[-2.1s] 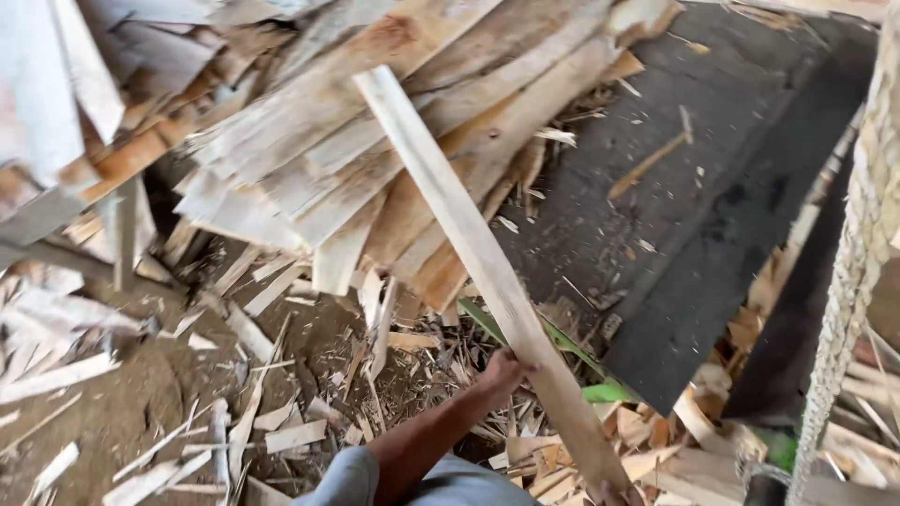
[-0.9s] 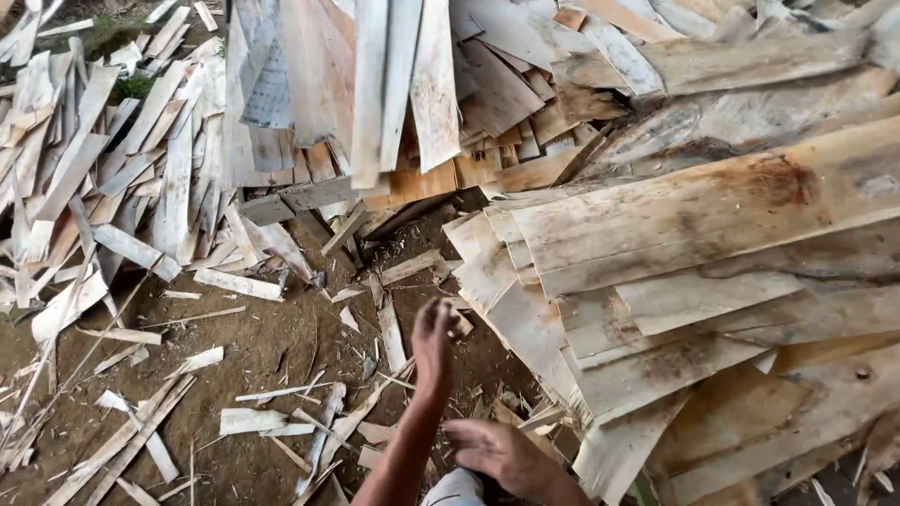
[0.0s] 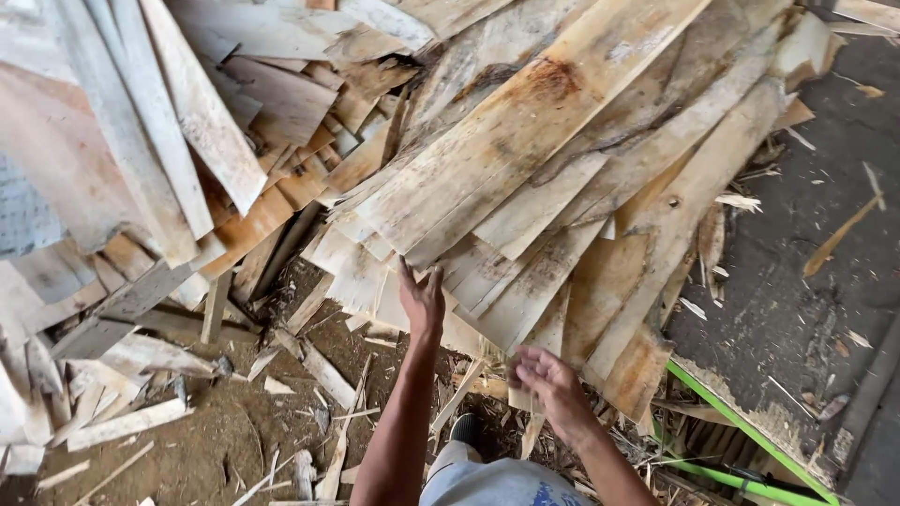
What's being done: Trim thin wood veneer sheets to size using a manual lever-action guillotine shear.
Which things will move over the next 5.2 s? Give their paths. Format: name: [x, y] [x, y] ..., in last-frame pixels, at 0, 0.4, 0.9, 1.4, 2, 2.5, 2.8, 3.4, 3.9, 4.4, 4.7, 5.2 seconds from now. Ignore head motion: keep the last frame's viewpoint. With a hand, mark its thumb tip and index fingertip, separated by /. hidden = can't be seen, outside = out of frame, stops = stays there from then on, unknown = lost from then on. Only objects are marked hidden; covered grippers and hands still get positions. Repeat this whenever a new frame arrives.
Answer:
long brown-stained veneer sheets: [541, 105] [564, 97] [558, 96] [568, 126] [488, 90] [470, 81] [485, 67] [489, 85] [540, 93] stops
irregular veneer sheet with blue-gray stains: [471, 63] [471, 63] [471, 63] [471, 63] [471, 63] [580, 145] [595, 130] [693, 213] [704, 256] [745, 317] [785, 313] [695, 319]
left hand: [439, 265]/[397, 255] [432, 251]/[435, 256] [412, 270]/[424, 279] [460, 293]/[466, 238] [383, 192]/[383, 193] [376, 176]/[377, 182] [387, 170]/[387, 176] [400, 205]/[402, 193] [498, 314]/[498, 288] [622, 364]/[640, 351] [657, 353]/[680, 332] [565, 282]/[587, 265]
right hand: [520, 371]/[513, 353] [485, 266]/[490, 251] [492, 200]/[498, 199] [538, 223]/[547, 221] [516, 302]/[531, 287] [486, 236]/[487, 232] [491, 207]/[492, 210] [659, 344]/[672, 340] [599, 399]/[600, 386] [623, 430]/[666, 423] [610, 403]/[663, 411] [579, 409]/[614, 369]

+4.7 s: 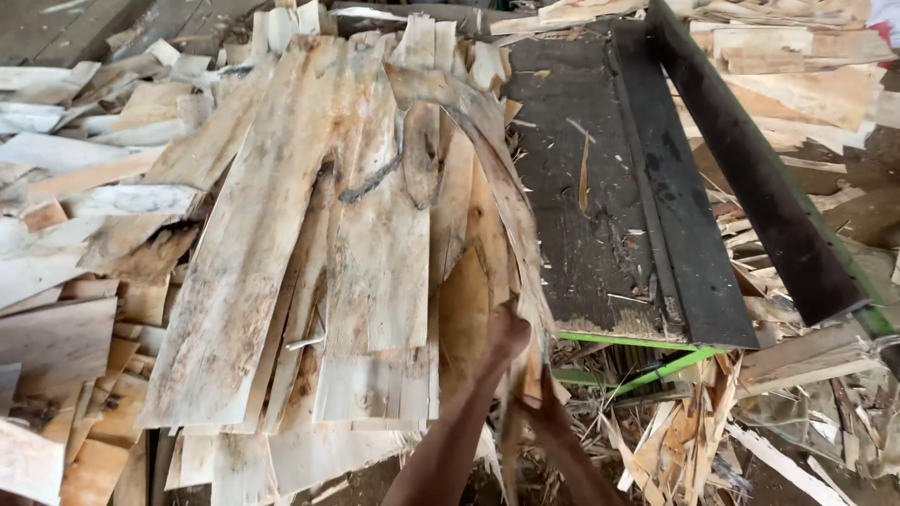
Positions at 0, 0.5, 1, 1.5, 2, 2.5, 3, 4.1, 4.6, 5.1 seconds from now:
irregular veneer sheet with blue-gray stains: [523, 260] [474, 324] [474, 408] [402, 352] [430, 339] [379, 186] [617, 210] outside [740, 268] [780, 235]
left hand: [513, 327]/[515, 297] [380, 360]/[389, 328] [369, 487]/[369, 431] [477, 359]/[447, 319] [452, 360]/[464, 333] [401, 223]/[301, 202] [535, 333]/[532, 340] [606, 343]/[582, 319] [613, 368]/[596, 352] [643, 335]/[612, 315]
right hand: [509, 399]/[549, 365] [480, 439]/[483, 378] [512, 343]/[512, 302] [523, 346]/[522, 306] [525, 297]/[522, 253] [511, 249]/[515, 250] [602, 300]/[620, 263] [866, 450]/[839, 426] outside/[855, 473] [865, 454]/[868, 448]

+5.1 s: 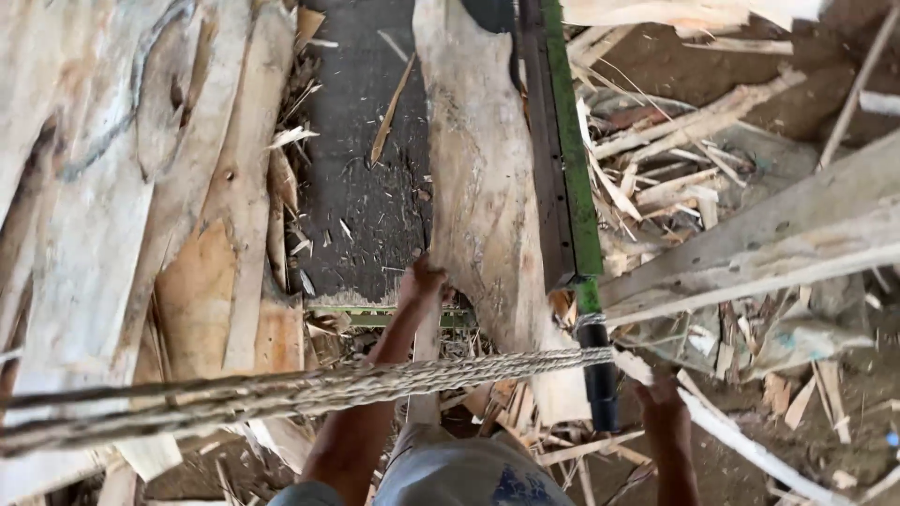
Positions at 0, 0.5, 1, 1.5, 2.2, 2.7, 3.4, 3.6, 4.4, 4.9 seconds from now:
irregular veneer sheet with blue-gray stains: [485, 190] [483, 129] [482, 123] [485, 131] [449, 146] [455, 140] [457, 144] [459, 156] [455, 175] [458, 176]
green shear blade lever with black handle: [558, 134] [551, 111] [548, 103] [539, 142] [545, 129] [549, 116] [546, 112] [547, 107] [540, 99] [528, 105]
left hand: [445, 274]/[428, 252] [455, 220]/[443, 199] [457, 213]/[456, 198] [453, 226]/[448, 210] [464, 265]/[431, 233] [470, 269]/[458, 240] [423, 260]/[422, 240] [434, 275]/[428, 242] [432, 298]/[419, 262] [445, 308]/[430, 272]
right hand: [637, 387]/[651, 380] [574, 350]/[577, 325] [578, 335]/[588, 319] [547, 366]/[565, 335] [570, 351]/[573, 329] [558, 344]/[569, 337] [561, 342]/[576, 332] [562, 344]/[574, 328] [574, 345]/[577, 329] [566, 341]/[575, 326]

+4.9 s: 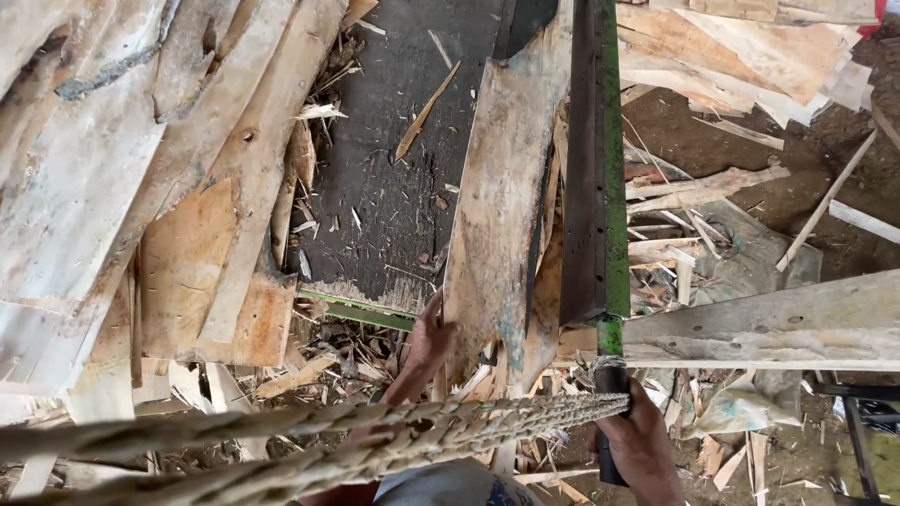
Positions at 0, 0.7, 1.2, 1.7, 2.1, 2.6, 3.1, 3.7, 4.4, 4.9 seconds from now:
irregular veneer sheet with blue-gray stains: [499, 197] [507, 182] [509, 171] [511, 168] [504, 165] [504, 171] [499, 215] [492, 212] [497, 208] [497, 227]
green shear blade lever with black handle: [596, 148] [571, 157] [585, 159] [588, 158] [554, 177] [591, 175] [623, 196] stops
thin veneer offcut strip: hidden hidden hidden hidden hidden [543, 347] [492, 389] [515, 364] [508, 398] hidden
left hand: [457, 327]/[448, 288] [469, 300]/[461, 261] [472, 285]/[467, 248] [473, 283]/[466, 243] [465, 265]/[460, 231] [460, 289]/[458, 254] [436, 345]/[422, 305] [438, 339]/[435, 323] [443, 335]/[438, 319] [455, 281]/[453, 279]
right hand: [594, 397]/[601, 381] [570, 394]/[575, 381] [584, 393]/[601, 388] [590, 400]/[606, 386] [539, 394]/[545, 386] [583, 389]/[582, 387] [546, 399]/[556, 387] [529, 366]/[524, 365] [537, 431]/[528, 435] [503, 397]/[511, 376]

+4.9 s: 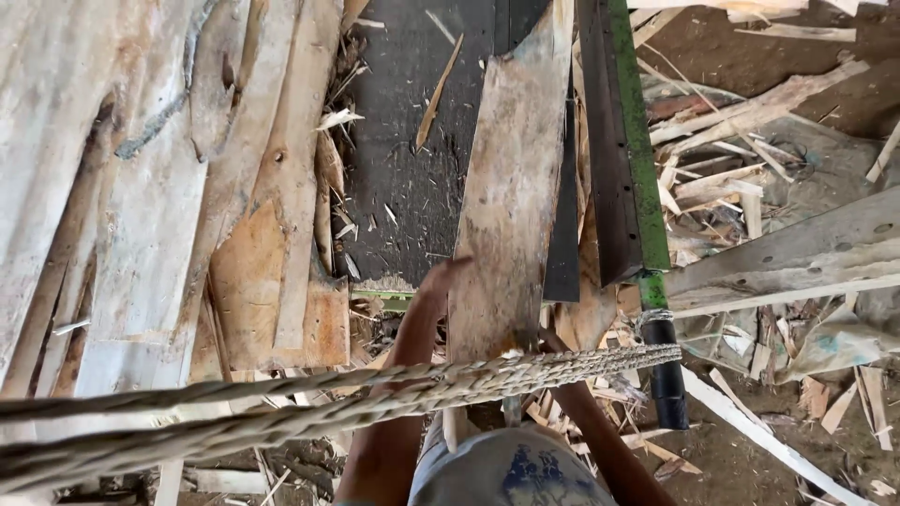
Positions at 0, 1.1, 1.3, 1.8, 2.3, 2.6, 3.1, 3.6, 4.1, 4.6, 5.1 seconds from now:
irregular veneer sheet with blue-gray stains: [509, 197] [330, 213] [344, 225] [361, 233] [364, 233] [370, 239] [365, 235] [376, 222] [387, 211] [397, 228] [402, 199]
green shear blade lever with black handle: [619, 126] [619, 126] [619, 126] [619, 126] [619, 126] [619, 126] [603, 118] [592, 119] [597, 106] [596, 135] [618, 116]
thin veneer offcut strip: hidden [522, 304] [507, 307] [486, 319] hidden hidden hidden hidden hidden hidden hidden
left hand: [474, 256]/[474, 255] [424, 233]/[410, 242] [443, 260]/[436, 258] [451, 274]/[455, 274] [420, 258]/[429, 260] [433, 265]/[438, 267] [455, 251]/[447, 250] [458, 232]/[450, 235] [462, 242]/[454, 254] [471, 252]/[467, 257] [454, 253]/[455, 247]
right hand: [542, 362]/[547, 341] [597, 375]/[602, 354] [629, 366]/[618, 349] [505, 323]/[500, 320] [484, 312]/[478, 309] [568, 338]/[563, 338] [659, 358]/[653, 304] [629, 356]/[647, 306] [660, 352]/[674, 297] [592, 361]/[608, 338] [629, 357]/[641, 332]

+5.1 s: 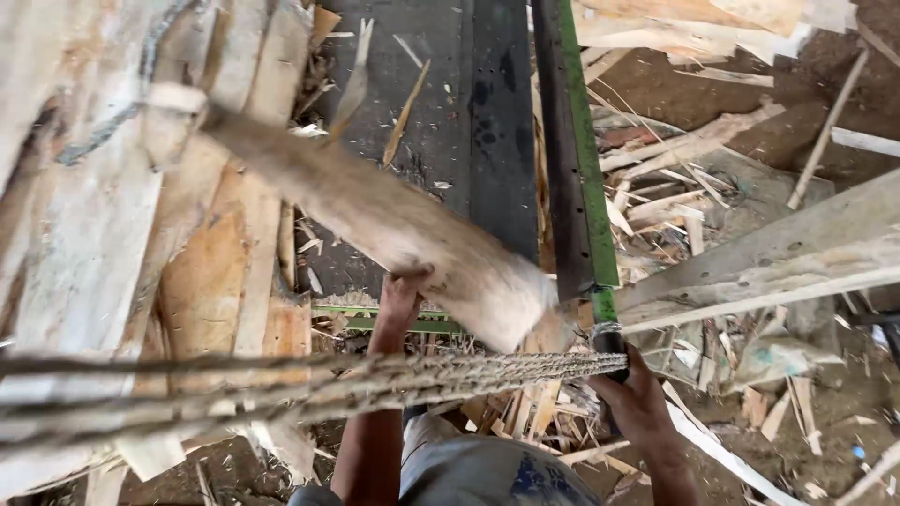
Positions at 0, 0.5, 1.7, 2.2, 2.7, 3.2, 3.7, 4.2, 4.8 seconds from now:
irregular veneer sheet with blue-gray stains: [373, 214] [419, 253] [379, 216] [338, 233] [320, 251] [195, 254] [363, 204] [381, 209] [365, 204]
green shear blade lever with black handle: [572, 141] [577, 144] [542, 137] [542, 137] [542, 137] [550, 129] [551, 153] [566, 153] [557, 137]
left hand: [424, 268]/[425, 261] [376, 323]/[383, 313] [279, 324]/[282, 300] [275, 324]/[277, 312] [302, 302]/[311, 296] [186, 314]/[195, 317] [317, 226]/[303, 228] [341, 228]/[324, 232] [346, 215]/[327, 206]
right hand: [587, 372]/[601, 348] [588, 382]/[594, 361] [412, 373]/[403, 365] [567, 431]/[570, 427] unknown

